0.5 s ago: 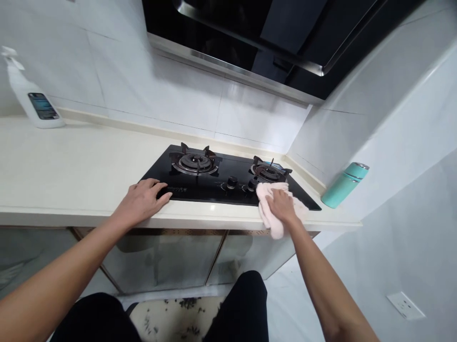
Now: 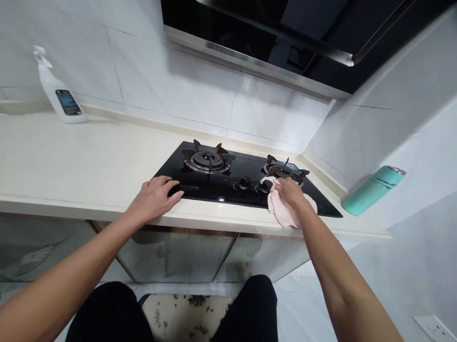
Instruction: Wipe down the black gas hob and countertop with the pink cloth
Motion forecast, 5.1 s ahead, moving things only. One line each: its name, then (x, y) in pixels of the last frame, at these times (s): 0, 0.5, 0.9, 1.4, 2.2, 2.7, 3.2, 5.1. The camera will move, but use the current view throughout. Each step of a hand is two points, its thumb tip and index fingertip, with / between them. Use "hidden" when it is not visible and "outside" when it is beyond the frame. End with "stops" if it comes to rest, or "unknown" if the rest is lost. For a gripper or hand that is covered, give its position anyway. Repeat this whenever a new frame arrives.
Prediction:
pink cloth: (286, 205) (255, 174) (244, 170) (265, 183) (307, 207) (259, 212) (249, 209) (246, 170)
right hand: (276, 185)/(276, 182) (251, 171)/(251, 168) (239, 171)/(238, 166) unknown

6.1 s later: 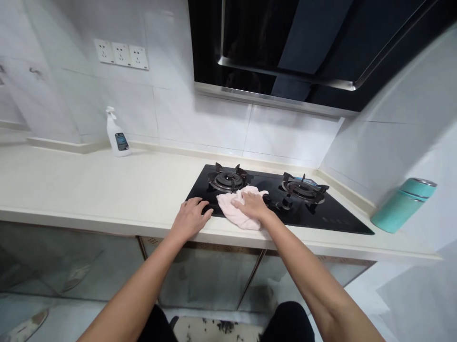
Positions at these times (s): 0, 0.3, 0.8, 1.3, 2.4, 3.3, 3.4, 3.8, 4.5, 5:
pink cloth: (241, 208) (220, 210) (263, 222) (305, 220) (222, 222) (267, 231) (248, 231) (221, 233) (266, 241) (134, 231)
left hand: (210, 209)/(209, 204) (205, 202)/(203, 192) (207, 204)/(206, 203) (210, 208)/(206, 204) (202, 197)/(201, 199) (208, 203)/(207, 200) (213, 209)/(211, 200) (221, 248)/(219, 218) (264, 255)/(268, 237) (132, 245)/(136, 217)
right hand: (234, 201)/(243, 193) (204, 220)/(206, 208) (262, 222)/(257, 211) (304, 210)/(305, 207) (221, 222)/(221, 215) (264, 254)/(264, 232) (234, 250)/(234, 230) (223, 259)/(218, 222) (284, 219)/(288, 208) (283, 220)/(288, 210)

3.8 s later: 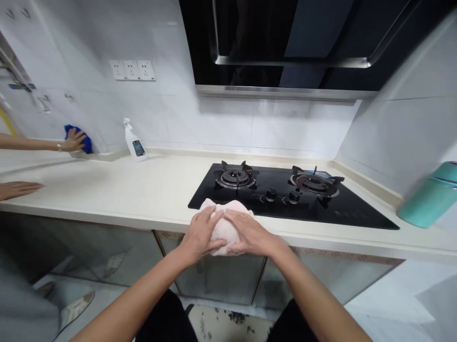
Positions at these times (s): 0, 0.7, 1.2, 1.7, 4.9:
pink cloth: (224, 226) (268, 234) (148, 225) (138, 219) (159, 178)
white spray bottle: (134, 143) (134, 143) (134, 143) (134, 143) (151, 183)
left hand: (225, 240)/(222, 212) (268, 247)/(272, 230) (149, 237)/(151, 213) (139, 228)/(143, 211) (157, 203)/(151, 203)
right hand: (226, 250)/(221, 216) (291, 212)/(296, 201) (290, 213)/(296, 203) (318, 203)/(315, 201) (285, 206)/(284, 208)

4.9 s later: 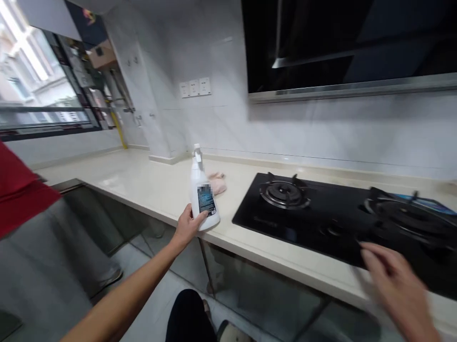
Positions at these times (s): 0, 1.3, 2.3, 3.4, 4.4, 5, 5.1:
white spray bottle: (204, 193) (300, 216) outside (355, 334) (358, 327) (358, 324) (361, 327)
left hand: (206, 211)/(201, 209) (312, 254)/(288, 225) unknown
right hand: (367, 251)/(362, 250) (316, 221)/(363, 195) (364, 313)/(372, 280) (347, 280)/(349, 266) (353, 277)/(355, 263) (354, 274)/(354, 267) (358, 278)/(360, 268)

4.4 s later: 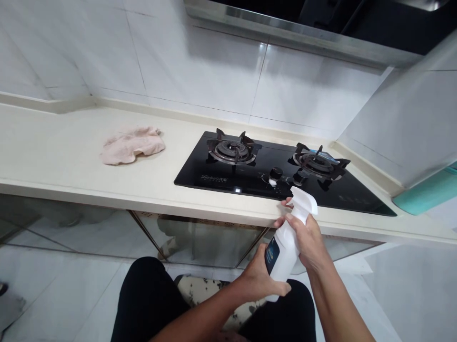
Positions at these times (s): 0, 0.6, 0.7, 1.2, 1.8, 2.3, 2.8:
white spray bottle: (285, 247) (285, 245) (287, 246) (312, 249) (311, 243) stops
left hand: (291, 294)/(274, 255) (291, 292)/(275, 254) (293, 294)/(277, 254) (319, 301)/(299, 256) (317, 294)/(298, 253) (318, 292)/(298, 252) (312, 297)/(291, 253)
right hand: (284, 213)/(285, 202) (285, 210)/(284, 205) (288, 212)/(287, 204) (315, 212)/(314, 205) (313, 207)/(312, 205) (318, 205)/(313, 207) (316, 220)/(311, 203)

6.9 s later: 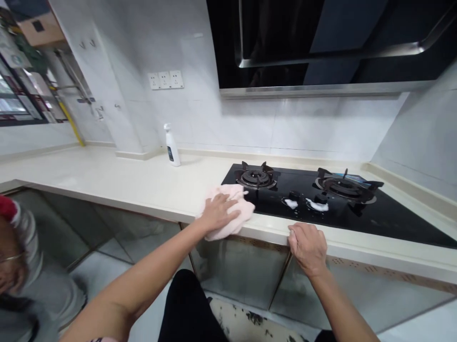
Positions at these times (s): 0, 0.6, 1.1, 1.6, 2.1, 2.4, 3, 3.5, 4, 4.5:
pink cloth: (228, 211) (152, 205) (269, 229) (208, 219) (144, 206) (189, 213) (248, 231) (302, 240) outside (296, 240)
left hand: (237, 211)/(237, 201) (160, 196)/(158, 197) (283, 250)/(279, 231) (213, 234)/(211, 218) (153, 213)/(156, 203) (197, 222)/(203, 212) (241, 227)/(248, 221) (215, 198)/(214, 198) stops
right hand: (292, 229)/(289, 228) (292, 239)/(291, 229) (298, 247)/(295, 234) (297, 246)/(294, 235) (294, 241)/(291, 231) (264, 244)/(262, 229) (234, 239)/(244, 213) (312, 248)/(312, 237) (447, 251)/(443, 252) (285, 239)/(289, 236)

